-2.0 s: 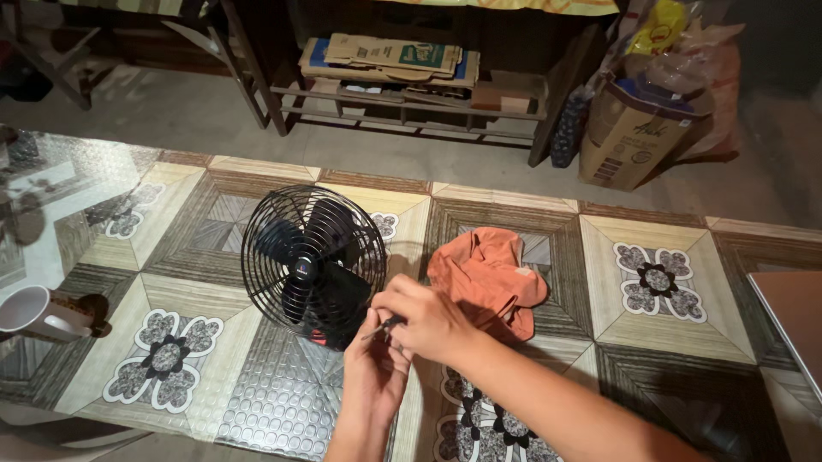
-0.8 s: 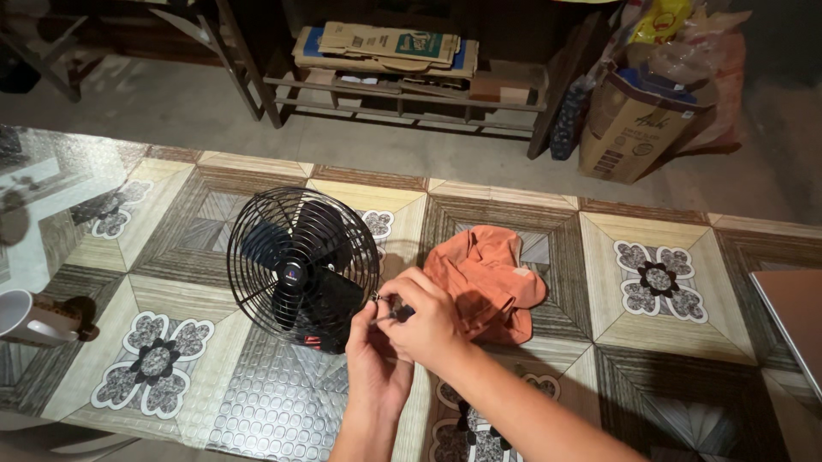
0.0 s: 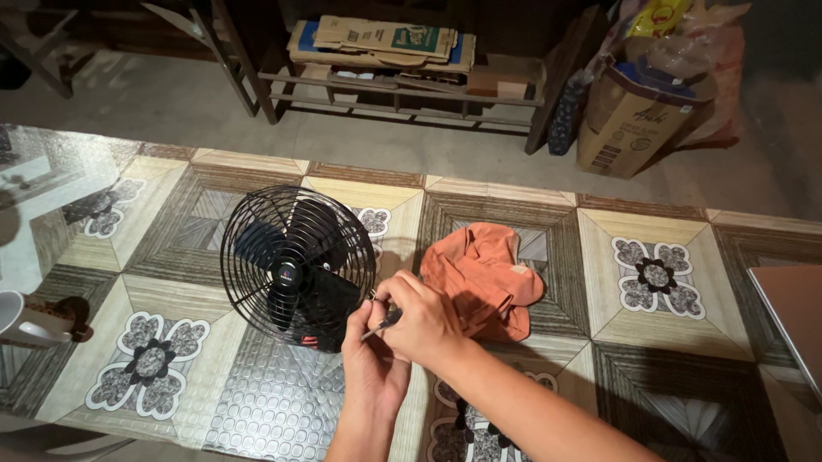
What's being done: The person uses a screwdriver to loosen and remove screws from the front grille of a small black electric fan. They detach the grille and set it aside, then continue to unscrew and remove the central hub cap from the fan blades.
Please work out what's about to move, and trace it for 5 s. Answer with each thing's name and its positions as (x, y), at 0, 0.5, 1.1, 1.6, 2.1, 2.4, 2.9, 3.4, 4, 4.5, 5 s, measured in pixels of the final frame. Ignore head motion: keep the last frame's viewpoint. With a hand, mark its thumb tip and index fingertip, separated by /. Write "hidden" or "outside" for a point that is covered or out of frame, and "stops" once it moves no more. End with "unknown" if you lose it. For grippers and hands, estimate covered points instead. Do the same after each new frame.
small black-handled screwdriver: (387, 321) (386, 321) (372, 321) (383, 324) (380, 320) (379, 315) (381, 303) (388, 312) (389, 333) stops
right hand: (378, 305)/(384, 298) (379, 307)/(388, 299) (376, 311)/(388, 303) (385, 315)/(386, 300) (383, 320)/(388, 304) (383, 320)/(389, 304) (372, 309)/(388, 307) (387, 310)/(387, 300) (377, 307)/(383, 304) (381, 311)/(383, 303) (383, 312)/(388, 303)

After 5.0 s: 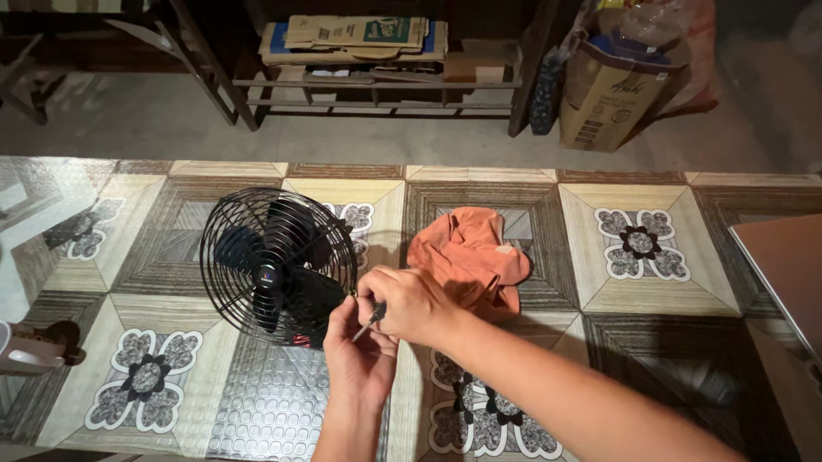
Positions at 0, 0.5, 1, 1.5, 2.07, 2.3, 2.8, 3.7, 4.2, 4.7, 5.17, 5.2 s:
small black-handled screwdriver: (374, 317) (372, 315) (375, 319) (364, 323) (376, 296) (377, 280) (395, 283) (372, 292) (370, 296) stops
right hand: (364, 303)/(368, 294) (358, 299)/(369, 292) (368, 302)/(368, 297) (375, 322)/(371, 306) (358, 301)/(358, 295) (361, 301)/(363, 298) (385, 290)/(389, 273) (383, 297)/(391, 289) (384, 301)/(388, 293) (383, 308)/(375, 291) (360, 303)/(360, 303) (360, 304)/(360, 305)

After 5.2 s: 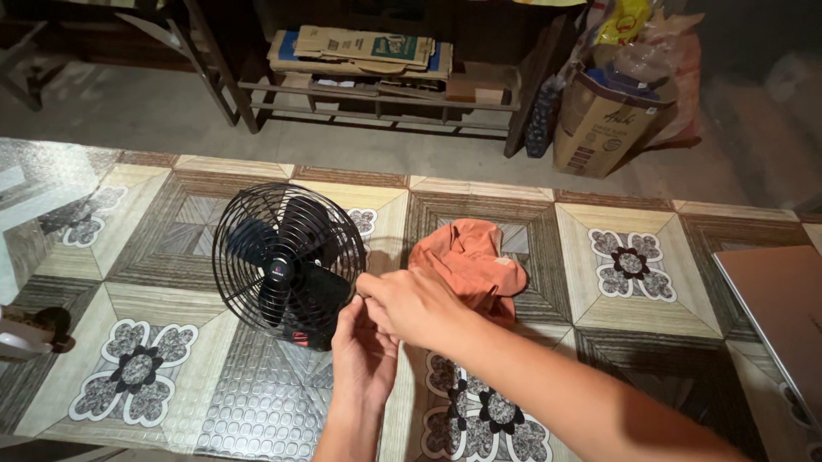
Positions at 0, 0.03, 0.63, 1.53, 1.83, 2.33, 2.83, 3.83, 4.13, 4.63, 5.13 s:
small black-handled screwdriver: (382, 298) (382, 298) (382, 300) (376, 302) (376, 301) (379, 299) (446, 299) (473, 304) (481, 306) stops
right hand: (371, 299)/(371, 299) (372, 300)/(371, 301) (367, 297)/(374, 292) (382, 310)/(370, 297) (367, 302)/(373, 295) (371, 299)/(371, 292) (432, 299)/(429, 298) (374, 290)/(362, 281) (369, 293)/(365, 290) (357, 284)/(371, 272) (359, 291)/(374, 284)

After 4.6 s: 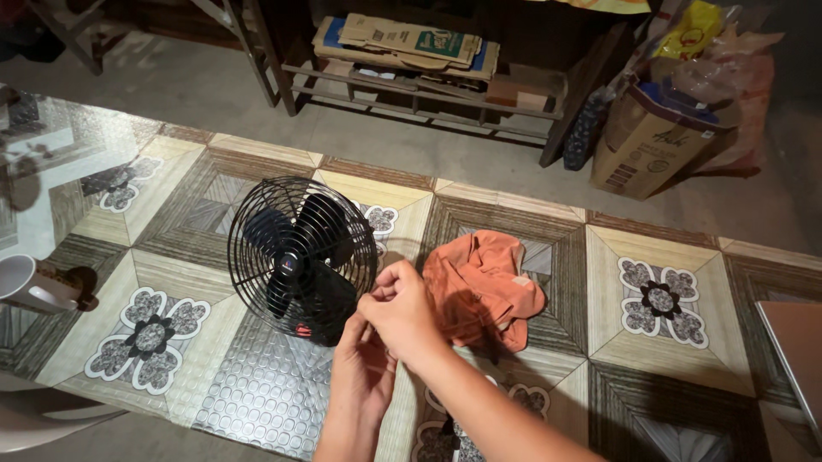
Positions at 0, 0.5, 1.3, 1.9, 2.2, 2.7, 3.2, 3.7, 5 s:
small black electric fan: (299, 259) (299, 262) (299, 262) (299, 262) (301, 262) (296, 266) (289, 266) (295, 261) (278, 276)
left hand: (360, 310)/(379, 298) (361, 322)/(373, 321) (363, 332)/(354, 310) (352, 330)/(368, 325) (367, 304)/(393, 290) (381, 290)/(396, 275) (363, 279)/(391, 265) (369, 278)/(383, 269) (268, 459)/(278, 459)
right hand: (362, 294)/(377, 282) (364, 301)/(379, 295) (362, 307)/(374, 315) (363, 293)/(376, 300) (371, 285)/(383, 288) (366, 279)/(381, 278) (385, 267)/(384, 265) (383, 267)/(380, 268) (476, 354)/(470, 352)

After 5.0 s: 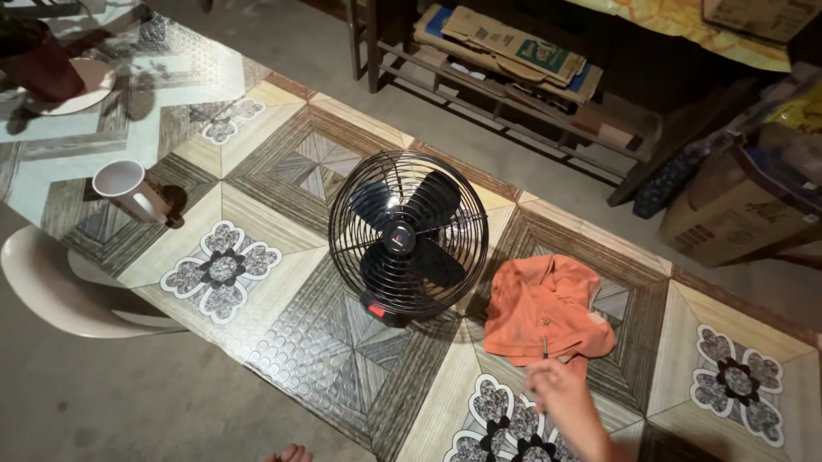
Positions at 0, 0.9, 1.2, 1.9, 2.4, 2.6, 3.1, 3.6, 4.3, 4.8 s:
left hand: (304, 409)/(310, 412) outside outside outside outside outside outside outside outside outside
right hand: (535, 377)/(528, 373) outside outside outside outside outside outside outside outside outside

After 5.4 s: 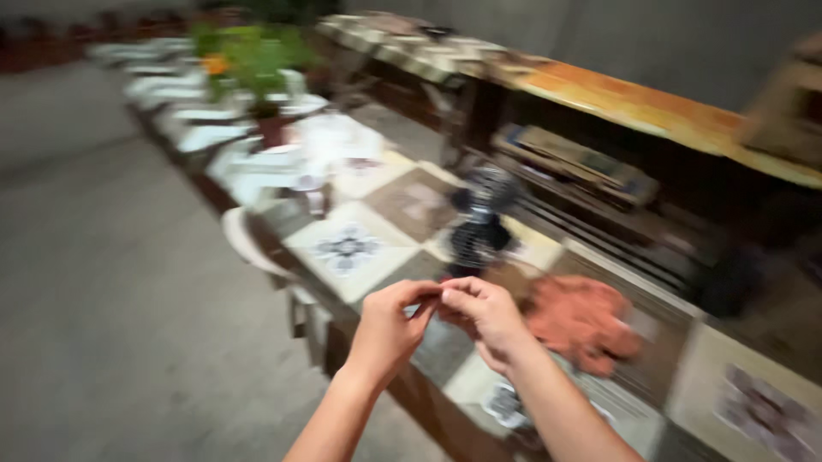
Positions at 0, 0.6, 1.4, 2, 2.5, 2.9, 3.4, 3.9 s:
small black electric fan: (480, 218) (480, 218) (480, 218) (480, 218) (480, 218) (493, 207) stops
tiny metal screw: (441, 287) (564, 250) (603, 241) (610, 235) (605, 240) (608, 239) (611, 237) (614, 236)
left hand: (435, 301)/(440, 286) (562, 250)/(561, 242) (581, 274)/(584, 248) (579, 281)/(586, 244) (576, 271)/(578, 267) (586, 245)/(613, 254) (592, 237)/(615, 245) (588, 238)/(600, 241)
right hand: (450, 291)/(443, 289) (571, 256)/(559, 257) (609, 247)/(611, 253) (612, 236)/(615, 250) (606, 241)/(598, 247) (609, 243)/(602, 245) (613, 244)/(609, 244) (623, 249)/(618, 239)

